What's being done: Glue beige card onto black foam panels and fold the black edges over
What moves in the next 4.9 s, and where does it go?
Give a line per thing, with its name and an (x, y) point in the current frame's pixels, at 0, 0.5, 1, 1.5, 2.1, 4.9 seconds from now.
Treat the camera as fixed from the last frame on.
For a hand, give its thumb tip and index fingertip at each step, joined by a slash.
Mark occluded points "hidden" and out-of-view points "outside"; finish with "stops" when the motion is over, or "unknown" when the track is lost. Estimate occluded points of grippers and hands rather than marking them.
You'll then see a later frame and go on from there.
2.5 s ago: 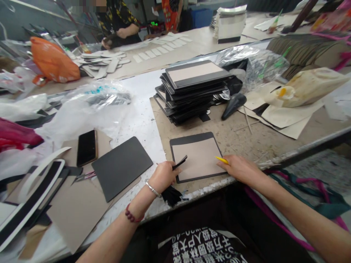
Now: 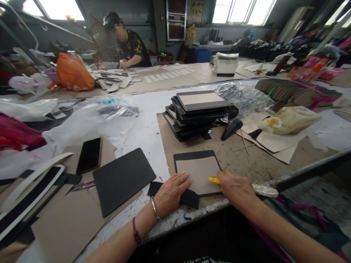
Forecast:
yellow-handled glue brush: (241, 186) (228, 177) (249, 183) (221, 186) (221, 186) (315, 124)
bunch of black strips: (173, 194) (172, 195) (171, 195) (158, 224) (161, 219) hidden
left hand: (179, 192)/(192, 182) (175, 192)/(192, 182) (177, 191)/(191, 182) (160, 217)/(174, 206) (170, 210)/(179, 200) unknown
right hand: (222, 179)/(219, 182) (213, 171)/(211, 173) (229, 172)/(228, 176) (221, 174)/(219, 181) (214, 176)/(217, 181) (312, 113)/(309, 116)

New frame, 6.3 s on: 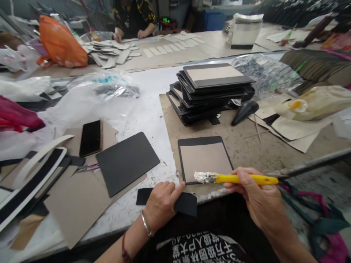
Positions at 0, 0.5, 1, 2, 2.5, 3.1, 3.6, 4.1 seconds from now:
yellow-handled glue brush: (236, 179) (223, 181) (263, 183) (258, 200) (232, 197) (221, 186) (307, 203) (237, 201)
bunch of black strips: (167, 200) (166, 200) (165, 201) (164, 201) (165, 201) (165, 202) (167, 205) (196, 223)
left hand: (175, 196)/(185, 185) (173, 195)/(183, 185) (172, 195)/(183, 185) (168, 198)/(184, 186) (170, 196)/(184, 185) (167, 198)/(184, 186) (172, 199)/(185, 188) (210, 203)/(214, 220)
right hand: (238, 171)/(234, 173) (225, 172)/(223, 175) (264, 176)/(261, 176) (251, 196)/(245, 197) (229, 191)/(222, 194) (229, 178)/(223, 181) (307, 194)/(292, 191) (227, 198)/(223, 203)

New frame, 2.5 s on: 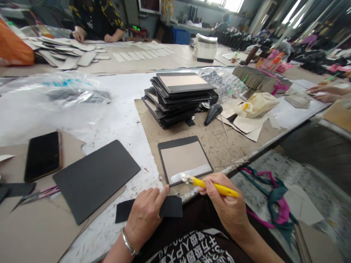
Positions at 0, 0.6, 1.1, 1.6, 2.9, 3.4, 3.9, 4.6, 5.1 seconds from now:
yellow-handled glue brush: (210, 186) (200, 179) (259, 177) (214, 189) (226, 188) (220, 166) (218, 165) stops
bunch of black strips: (149, 209) (149, 210) (152, 211) (182, 219) (154, 199) (165, 176) (166, 173) stops
black strip: hidden hidden hidden hidden (189, 187) (193, 171) stops
left hand: (155, 202)/(168, 188) (151, 206)/(168, 188) (157, 205)/(169, 189) (193, 196)/(198, 211) (169, 194)/(167, 210) (172, 179)/(170, 184) stops
right hand: (207, 181)/(202, 186) (206, 170)/(202, 174) (258, 169)/(250, 170) (206, 188)/(203, 194) (209, 178)/(213, 181) (209, 165)/(215, 171) stops

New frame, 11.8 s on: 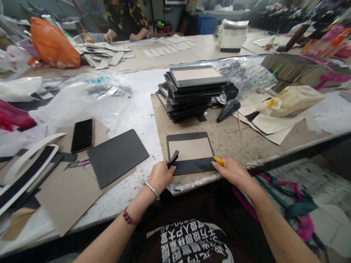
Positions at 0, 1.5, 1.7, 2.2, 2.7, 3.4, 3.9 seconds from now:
bunch of black strips: (172, 162) (171, 162) (170, 162) (167, 162) (169, 161) (197, 185) (164, 194)
left hand: (173, 167)/(172, 171) (173, 167)/(172, 170) (173, 166)/(172, 169) (173, 166)/(171, 169) (173, 167)/(172, 170) (202, 180)/(204, 167) (165, 187)/(175, 169)

